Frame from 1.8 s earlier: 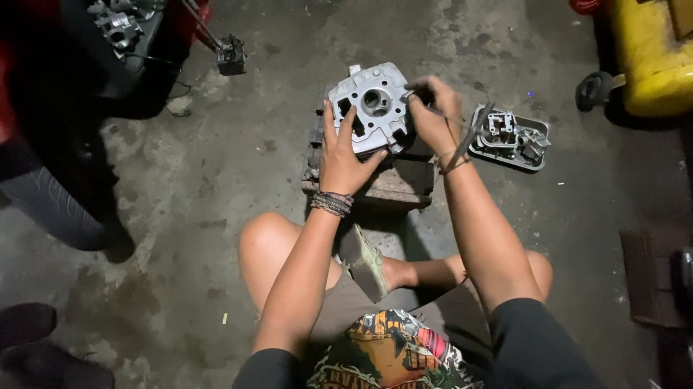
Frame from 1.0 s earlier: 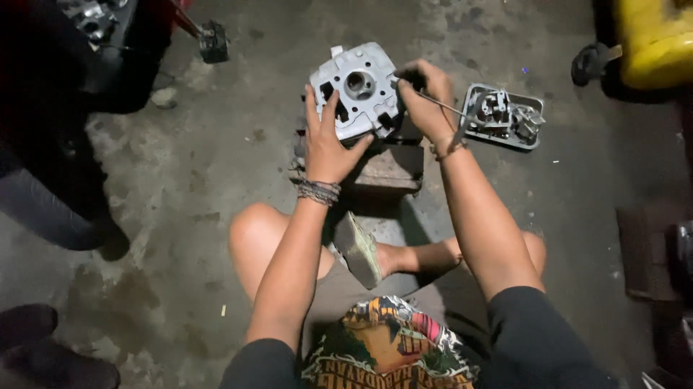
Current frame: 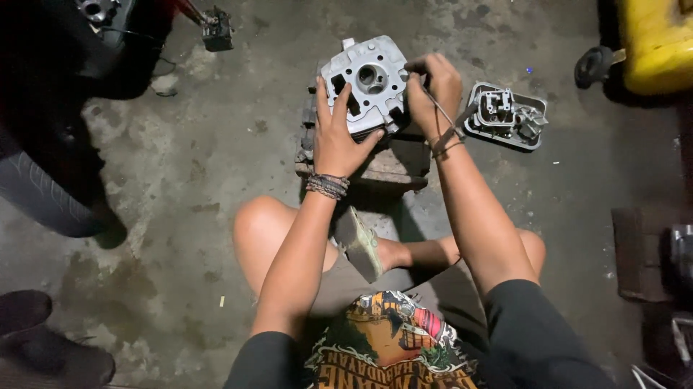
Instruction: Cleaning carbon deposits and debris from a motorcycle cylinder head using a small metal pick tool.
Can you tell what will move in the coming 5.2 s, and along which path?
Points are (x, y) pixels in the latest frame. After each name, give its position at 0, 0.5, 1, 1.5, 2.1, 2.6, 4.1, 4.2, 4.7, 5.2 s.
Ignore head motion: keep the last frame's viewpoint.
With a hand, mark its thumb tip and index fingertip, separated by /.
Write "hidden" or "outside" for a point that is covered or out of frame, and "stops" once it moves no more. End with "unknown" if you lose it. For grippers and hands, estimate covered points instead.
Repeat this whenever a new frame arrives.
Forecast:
T-handle metal pick tool: (435, 105) (426, 115) (429, 131) (406, 163) (425, 95) (403, 75) (373, 89) (376, 88) (381, 94) (386, 101)
left hand: (378, 135)/(348, 84) (385, 130)/(354, 82) (382, 129)/(350, 83) (376, 131)/(348, 84) (378, 122)/(335, 68) (374, 119)/(330, 74) (352, 94)/(345, 66) (353, 98)/(346, 68) (348, 91)/(346, 76) (355, 87)/(349, 74)
right hand: (414, 76)/(410, 70) (409, 86)/(403, 79) (409, 99)/(404, 92) (387, 126)/(380, 120) (392, 64)/(388, 56) (380, 65)/(380, 59) (358, 77)/(362, 78) (361, 80)/(365, 80) (369, 88)/(372, 89) (368, 85)/(370, 83)

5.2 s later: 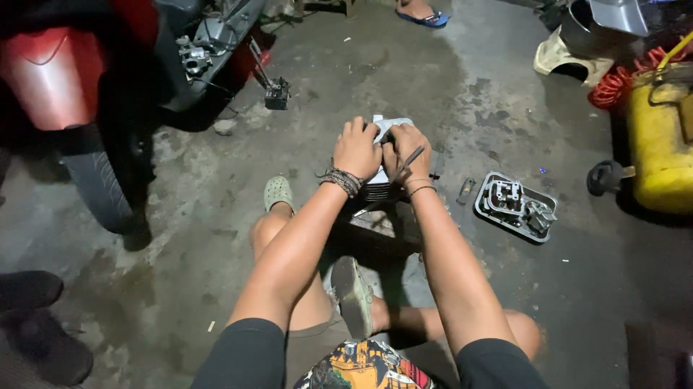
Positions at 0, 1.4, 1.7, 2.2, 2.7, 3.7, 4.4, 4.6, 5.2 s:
left hand: (377, 146)/(374, 136) (375, 138)/(374, 121) stops
right hand: (388, 146)/(390, 145) (389, 141)/(391, 145) (390, 143)/(392, 145) (390, 142)/(393, 145) (388, 142)/(392, 144) (388, 142)/(391, 143) (388, 142)/(390, 145) (386, 143)/(388, 143) (386, 132)/(388, 131)

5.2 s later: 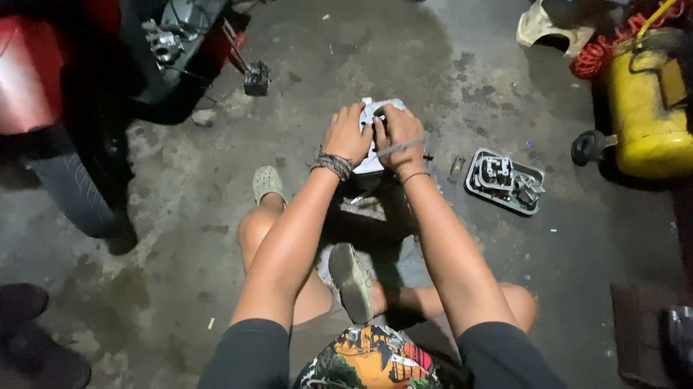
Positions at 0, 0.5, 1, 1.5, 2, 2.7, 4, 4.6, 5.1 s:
T-handle metal pick tool: (396, 143) (417, 122) (423, 129) (425, 128) (434, 135) (449, 128) (438, 112) stops
left hand: (367, 126)/(363, 108) (363, 119)/(363, 103) (363, 121)/(361, 105) (362, 121)/(360, 105) (360, 122)/(359, 105) (359, 127)/(351, 115) (359, 126)/(350, 113) stops
right hand: (376, 118)/(378, 116) (394, 108)/(392, 110) (393, 109)/(393, 116) (392, 111)/(392, 115) (405, 106)/(401, 113) (423, 102)/(416, 103) (406, 100)/(403, 106) stops

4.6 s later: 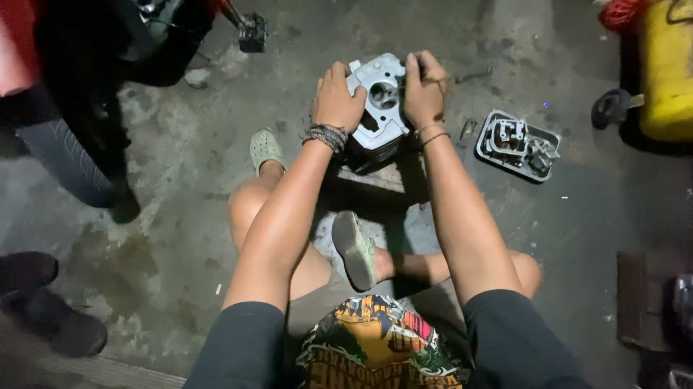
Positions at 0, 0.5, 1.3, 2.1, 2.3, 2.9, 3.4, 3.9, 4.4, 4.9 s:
T-handle metal pick tool: (446, 79) (441, 77) (436, 81) (431, 88) (420, 91) (419, 93) (412, 97) (414, 92) (416, 89) (417, 86)
right hand: (410, 59)/(407, 65) (408, 59)/(405, 67) (405, 60)/(399, 74) (401, 64)/(401, 77) (386, 74)/(389, 75) (383, 76)/(390, 71) (376, 78)/(393, 82) (378, 74)/(393, 86) stops

